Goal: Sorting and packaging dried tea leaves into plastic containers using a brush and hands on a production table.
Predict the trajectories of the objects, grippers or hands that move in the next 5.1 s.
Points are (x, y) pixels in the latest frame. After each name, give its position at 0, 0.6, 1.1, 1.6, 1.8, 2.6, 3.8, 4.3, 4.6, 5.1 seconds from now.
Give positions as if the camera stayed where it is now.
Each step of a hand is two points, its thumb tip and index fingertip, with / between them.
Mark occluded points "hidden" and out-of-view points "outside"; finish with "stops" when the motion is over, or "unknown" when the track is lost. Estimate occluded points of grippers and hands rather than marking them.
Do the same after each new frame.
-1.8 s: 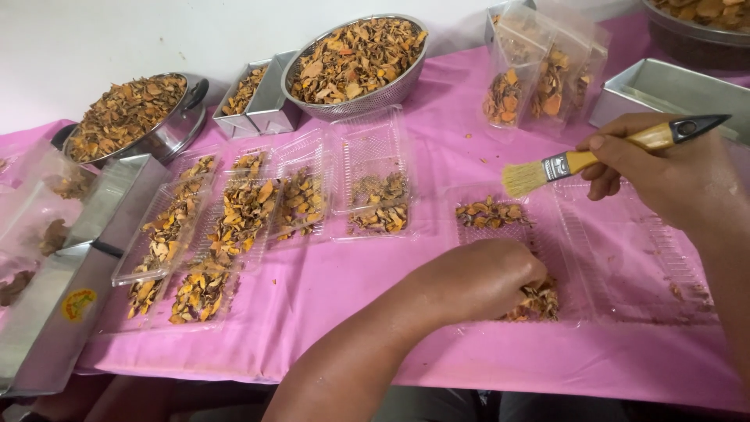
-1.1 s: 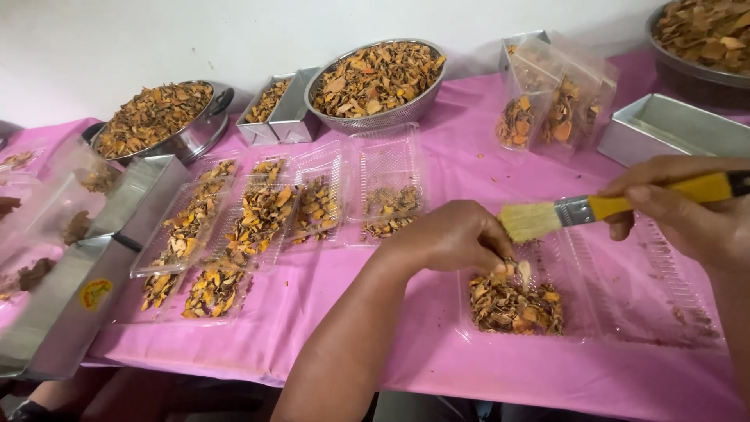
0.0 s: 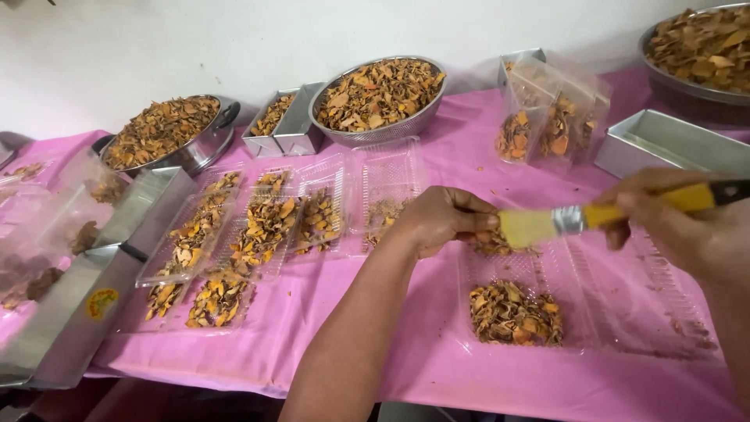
yellow-handled paintbrush: (612, 213) (624, 203) (615, 184) (620, 185) (616, 187) (618, 185) (614, 186) (615, 185) (640, 200) (623, 215)
small tan dried slice: (496, 222) (495, 194) (510, 214) (507, 215) hidden hidden hidden hidden hidden hidden
round orange dried slice: hidden hidden hidden hidden hidden hidden hidden (510, 289) (504, 283) (512, 249)
left hand: (493, 226)/(496, 215) (489, 201)/(496, 190) (506, 213)/(510, 207) (502, 218)/(504, 222) (487, 237)/(501, 228) (506, 296)/(524, 305) (500, 333)/(519, 345) (513, 302)/(542, 304) (500, 290)/(533, 244) (507, 263)/(500, 165)
right hand: (625, 203)/(601, 213) (635, 175)/(622, 209) (629, 170)/(607, 191) (623, 161)/(612, 182) (616, 163)/(605, 180) (624, 162)/(610, 176) (617, 163)/(603, 176) (618, 163)/(604, 174) (651, 178)/(634, 195) (640, 203)/(614, 209)

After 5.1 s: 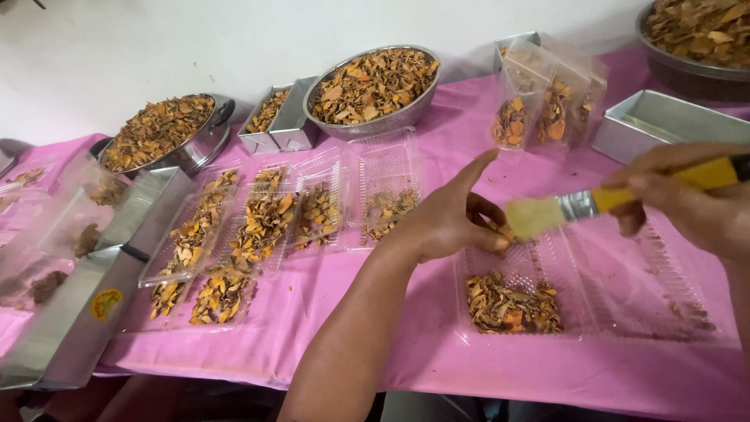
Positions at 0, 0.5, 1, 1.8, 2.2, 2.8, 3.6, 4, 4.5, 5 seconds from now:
yellow-handled paintbrush: (619, 197) (607, 203) (627, 155) (622, 170) (612, 175) (611, 176) (621, 192) (626, 194) (601, 206) (621, 171)
round orange dried slice: (507, 234) (498, 190) (498, 186) (506, 250) stops
thin brown dried slice: hidden hidden hidden hidden hidden hidden (499, 245) (499, 222) (497, 203) (499, 211)
left hand: (504, 249)/(495, 151) (489, 198)/(460, 146) (494, 194)/(451, 158) (493, 247)/(536, 228) (489, 301)/(499, 310) (480, 298)/(502, 309) (499, 247)/(505, 238) (501, 229)/(494, 215) (490, 215)/(487, 200) (501, 213)/(501, 206)
right hand: (636, 183)/(610, 191) (603, 178)/(588, 197) (643, 135)/(625, 159) (629, 145)/(617, 160) (617, 150)/(603, 166) (614, 151)/(599, 169) (637, 173)/(609, 180) (635, 182)/(608, 182) (588, 200)/(578, 210) (615, 155)/(603, 166)

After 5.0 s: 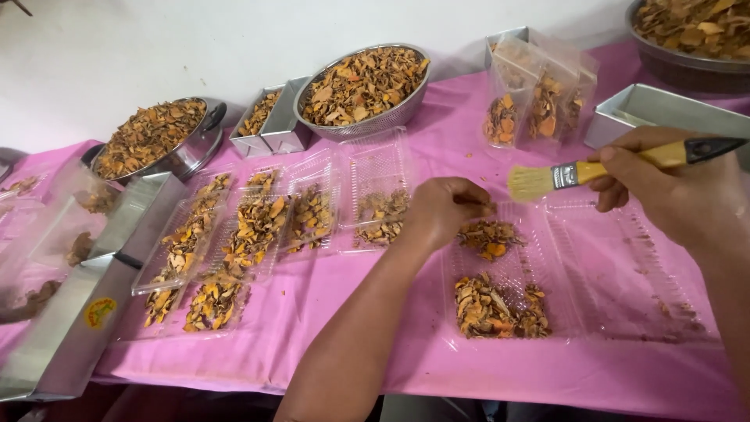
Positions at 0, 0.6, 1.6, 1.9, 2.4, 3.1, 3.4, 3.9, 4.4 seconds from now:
yellow-handled paintbrush: (609, 166) (578, 193) (583, 204) (607, 174) (601, 178) (593, 184) (599, 182) (601, 192) (585, 190)
small pale dried slice: hidden hidden (477, 206) (491, 197) hidden hidden hidden hidden hidden
yellow-orange dried slice: hidden hidden hidden hidden hidden hidden hidden (482, 229) (479, 198)
left hand: (491, 211)/(492, 204) (487, 246)/(515, 236) (480, 216)/(484, 198) (485, 206)/(485, 196) (483, 245)/(495, 201) (444, 284)/(463, 294) (460, 272)/(481, 283) (474, 238)/(494, 214) (475, 202)/(482, 173)
right hand: (603, 150)/(591, 162) (572, 184)/(572, 212) (575, 205)/(562, 197) (612, 153)/(588, 158) (592, 166)/(582, 179) (584, 172)/(577, 188) (591, 169)/(581, 182) (599, 185)/(583, 189) (584, 188)/(570, 189)

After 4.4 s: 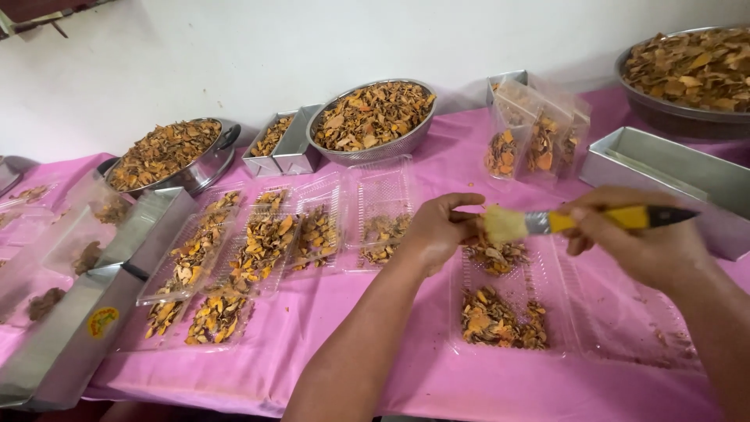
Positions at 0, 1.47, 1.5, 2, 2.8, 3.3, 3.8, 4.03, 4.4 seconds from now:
yellow-handled paintbrush: (580, 220) (598, 193) (592, 202) (583, 219) (596, 204) (593, 204) (590, 208) (591, 206) (594, 204)
yellow-orange dried slice: (482, 223) (500, 226) (500, 226) (487, 215) (493, 228) (497, 237) stops
left hand: (478, 227)/(484, 201) (494, 226)/(477, 177) (495, 225)/(476, 177) (478, 211)/(455, 187) (486, 264)/(508, 250) (510, 280)/(501, 284) (454, 307)/(477, 316) (465, 310)/(478, 311) (468, 303)/(508, 315)
right hand: (579, 218)/(566, 218) (594, 195)/(583, 201) (592, 199)/(581, 205) (579, 211)/(564, 214) (589, 190)/(582, 200) (586, 189)/(579, 199) (583, 194)/(576, 204) (585, 192)/(578, 201) (589, 189)/(582, 200)

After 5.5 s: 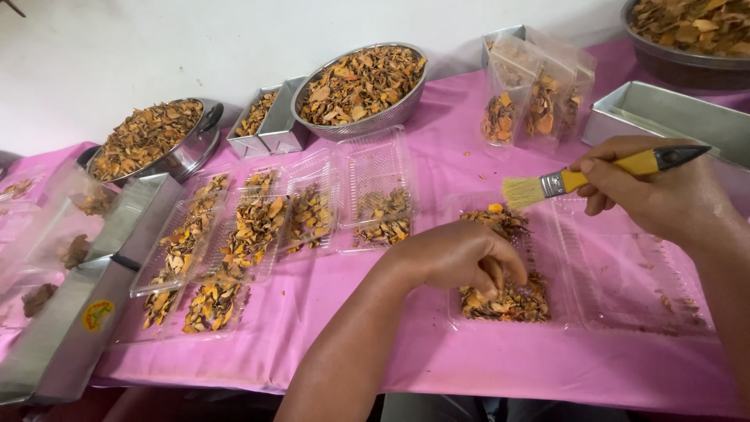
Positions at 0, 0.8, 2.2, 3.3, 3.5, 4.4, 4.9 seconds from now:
yellow-handled paintbrush: (593, 177) (598, 186) (600, 161) (596, 167) stops
small brown dried slice: (493, 290) (491, 213) (481, 188) hidden hidden hidden hidden
left hand: (494, 298)/(525, 285) (487, 221)/(486, 192) (480, 190)/(483, 181) (551, 306)/(524, 291) (552, 310)/(524, 298) (502, 277)/(517, 287) (505, 297)/(514, 307)
right hand: (584, 163)/(574, 174) (593, 174)/(580, 184) (592, 148)/(584, 160) (586, 155)/(579, 166) (584, 154)/(578, 168) (581, 157)/(578, 170) (579, 161)/(575, 170)

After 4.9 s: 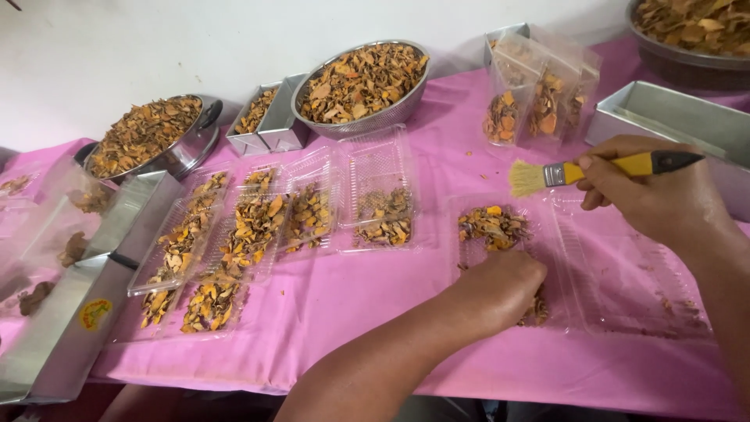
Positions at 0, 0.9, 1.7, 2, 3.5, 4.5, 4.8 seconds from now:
yellow-handled paintbrush: (595, 170) (598, 197) (609, 166) (603, 171) (572, 190) (576, 214) (581, 197)
left hand: (506, 298)/(515, 307) (480, 203)/(484, 195) (493, 205)/(493, 199) (470, 214)/(499, 189) (513, 295)/(523, 306) (473, 241)/(479, 239) (476, 227)/(480, 220)
right hand: (583, 161)/(578, 170) (592, 190)/(574, 190) (602, 152)/(592, 158) (596, 160)/(588, 170) (562, 192)/(552, 190) (571, 220)/(549, 211) (581, 204)/(553, 189)

